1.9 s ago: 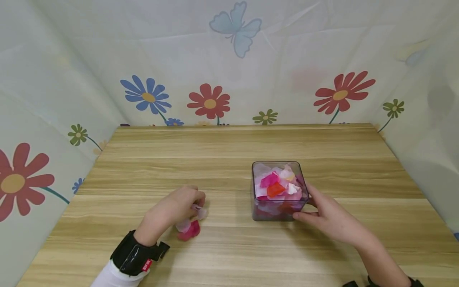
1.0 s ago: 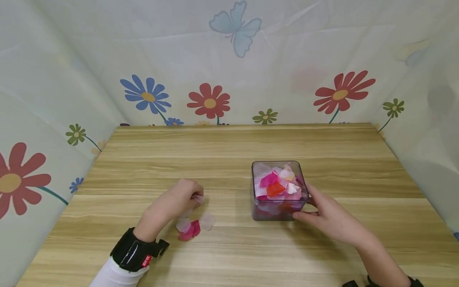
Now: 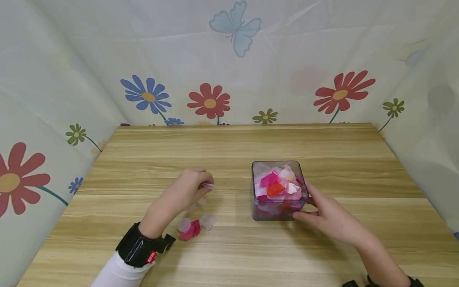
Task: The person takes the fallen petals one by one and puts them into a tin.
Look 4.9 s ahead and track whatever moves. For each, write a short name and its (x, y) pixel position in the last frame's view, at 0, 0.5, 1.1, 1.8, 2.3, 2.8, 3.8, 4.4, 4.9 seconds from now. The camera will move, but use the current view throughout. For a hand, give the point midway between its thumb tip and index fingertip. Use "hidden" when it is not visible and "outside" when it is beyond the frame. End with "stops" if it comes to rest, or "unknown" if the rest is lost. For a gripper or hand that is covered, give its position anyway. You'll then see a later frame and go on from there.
pale pink petals: (208, 186) (216, 181) (227, 171) (244, 161) (259, 162) (274, 169) (278, 173) stops
left hand: (217, 188) (224, 184) (237, 173) (253, 163) (267, 163) (279, 170) (287, 173) (286, 173) (265, 168)

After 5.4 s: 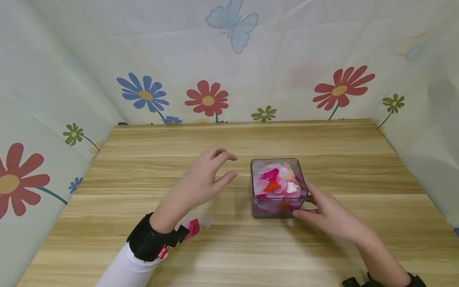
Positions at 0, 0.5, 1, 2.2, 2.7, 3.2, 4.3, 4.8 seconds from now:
bunch of magenta and pale petals: (194, 226) (194, 226) (194, 226) (201, 221) (207, 219) (209, 218) (211, 216) (213, 210)
left hand: (240, 168) (220, 187) (212, 207) (210, 215) (213, 216) (215, 218) (214, 217) (216, 210)

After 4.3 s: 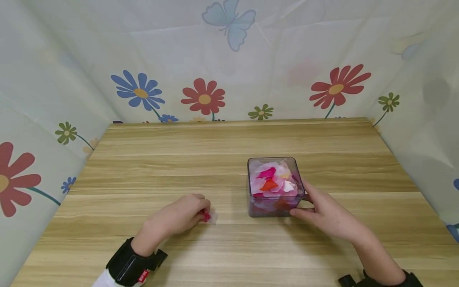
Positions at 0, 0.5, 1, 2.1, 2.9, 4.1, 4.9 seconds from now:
bunch of magenta and pale petals: (207, 216) (210, 209) (214, 194) (240, 171) (268, 169) (281, 176) (280, 175)
left hand: (211, 216) (213, 209) (220, 195) (243, 173) (272, 170) (289, 178) (281, 174)

